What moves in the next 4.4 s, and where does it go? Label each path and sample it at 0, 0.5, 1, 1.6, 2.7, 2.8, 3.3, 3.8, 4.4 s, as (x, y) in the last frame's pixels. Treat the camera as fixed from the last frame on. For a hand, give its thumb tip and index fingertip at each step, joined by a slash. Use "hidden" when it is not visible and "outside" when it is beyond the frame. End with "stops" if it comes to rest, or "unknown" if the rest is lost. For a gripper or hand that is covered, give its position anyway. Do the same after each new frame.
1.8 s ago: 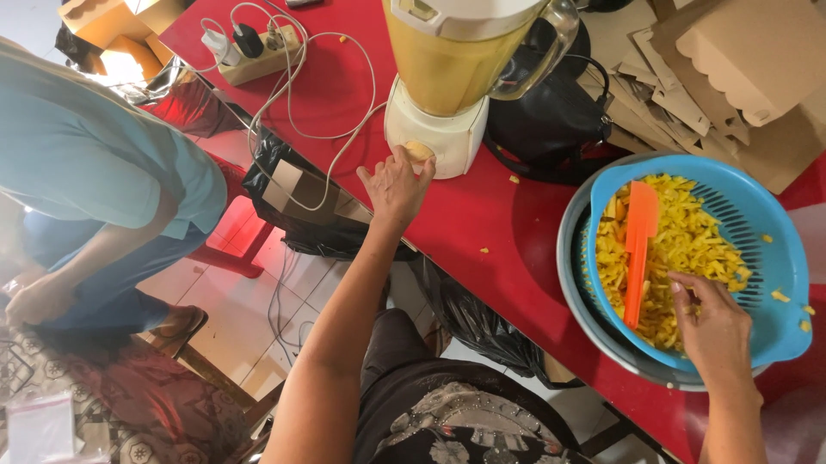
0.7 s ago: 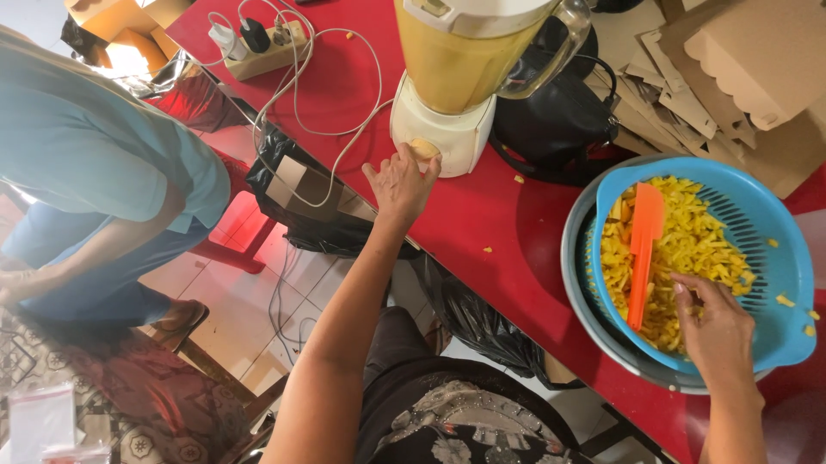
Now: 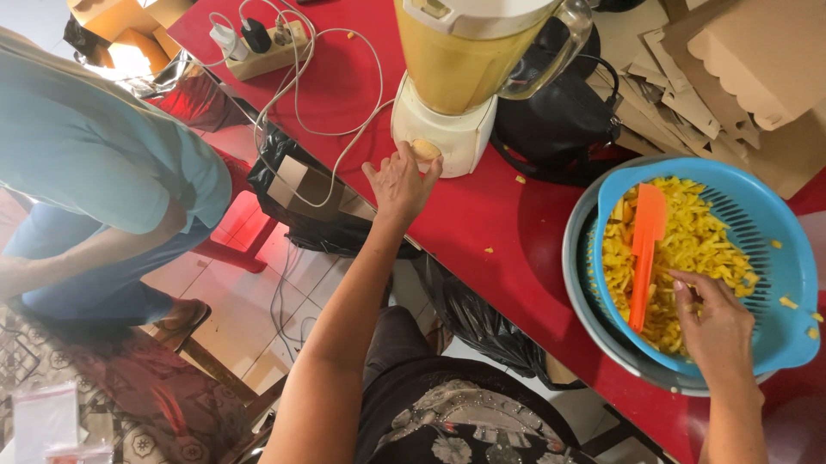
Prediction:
right hand: (680, 287)/(671, 275) (678, 287)/(671, 276) (680, 288)/(673, 275) (683, 290)/(677, 277) (681, 288)/(674, 275) (681, 289)/(673, 276) (669, 291)/(689, 263) (655, 284)/(677, 256) (658, 287)/(679, 258)

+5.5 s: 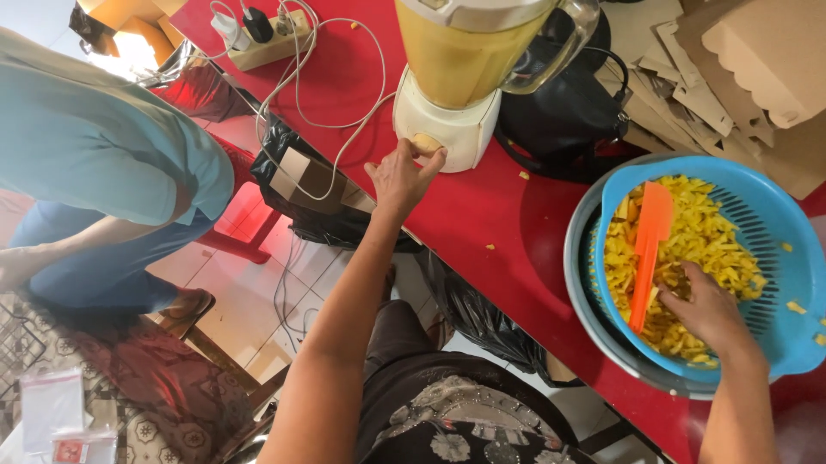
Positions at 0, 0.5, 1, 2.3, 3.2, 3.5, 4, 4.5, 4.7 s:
white blender lid: (479, 13) (479, 13) (479, 13) (479, 13) (479, 13) (479, 13) outside outside outside
left hand: (443, 153)/(417, 160) (439, 146)/(425, 164) (399, 164)/(391, 179) (442, 42)/outside outside outside (466, 69)/outside (476, 17)/outside (480, 42)/outside
right hand: (661, 290)/(683, 261) (662, 291)/(684, 262) (730, 270)/(729, 261) (673, 184)/(689, 171) (651, 125)/(661, 123) outside outside outside outside

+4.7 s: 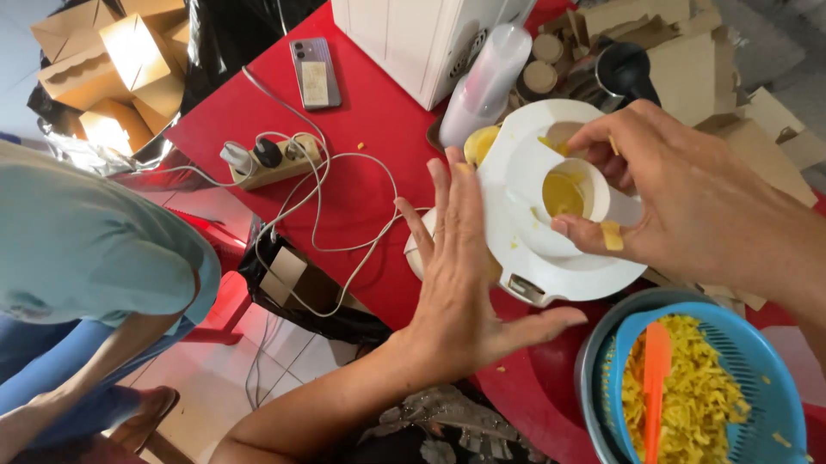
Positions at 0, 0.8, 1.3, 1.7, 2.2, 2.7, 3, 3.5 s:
white blender lid: (567, 201) (571, 200) (573, 203) (596, 191) (588, 190) (725, 394) (564, 393) (509, 346)
left hand: (578, 322)/(462, 182) (575, 308)/(464, 222) (575, 314)/(464, 236) (574, 316)/(459, 247) (610, 315)/(501, 270) (437, 344)/(362, 310) (401, 313)/(351, 258) (433, 240)/(425, 170)
right hand: (562, 235)/(573, 152) (557, 238)/(584, 154) (558, 238)/(586, 153) (570, 229)/(617, 155) (580, 232)/(600, 152) (712, 450)/(713, 383) (547, 423)/(574, 369) (501, 349)/(530, 331)

